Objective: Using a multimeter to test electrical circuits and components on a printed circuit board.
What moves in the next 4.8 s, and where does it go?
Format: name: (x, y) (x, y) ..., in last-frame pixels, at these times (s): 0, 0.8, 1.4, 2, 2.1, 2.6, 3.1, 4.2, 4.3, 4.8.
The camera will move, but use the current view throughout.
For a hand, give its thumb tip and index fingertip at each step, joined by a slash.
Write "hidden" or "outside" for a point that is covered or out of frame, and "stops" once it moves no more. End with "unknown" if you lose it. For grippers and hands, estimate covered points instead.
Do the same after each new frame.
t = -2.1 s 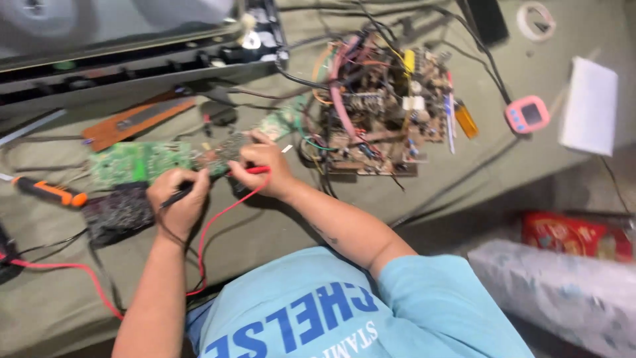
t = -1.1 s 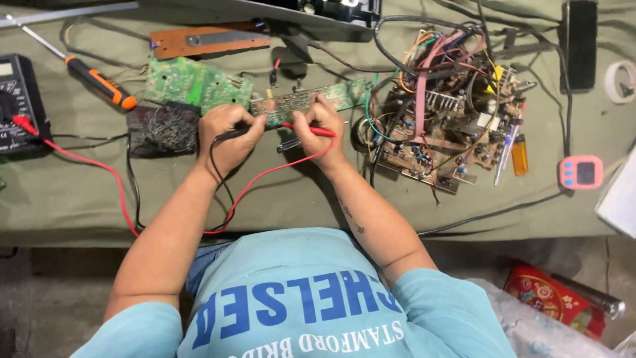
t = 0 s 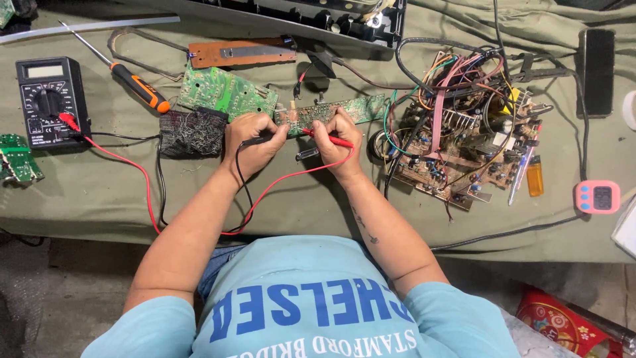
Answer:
red multimeter probe: (331, 139) (331, 140) (332, 139) (337, 141) (337, 139) (342, 140) stops
black multimeter probe: (258, 140) (256, 139) (258, 140) (259, 140) (259, 139) (258, 141) (254, 139) (272, 121) stops
left hand: (288, 125)/(273, 137) (286, 123)/(272, 136) (289, 125)/(273, 136) (288, 125)/(273, 136) (289, 125)/(274, 137) (290, 126)/(275, 137) (286, 122)/(274, 132) (302, 102)/(290, 113) stops
right hand: (316, 123)/(326, 136) (315, 124)/(325, 137) (316, 122)/(327, 138) (325, 122)/(332, 137) (325, 121)/(332, 136) (331, 120)/(338, 137) stops

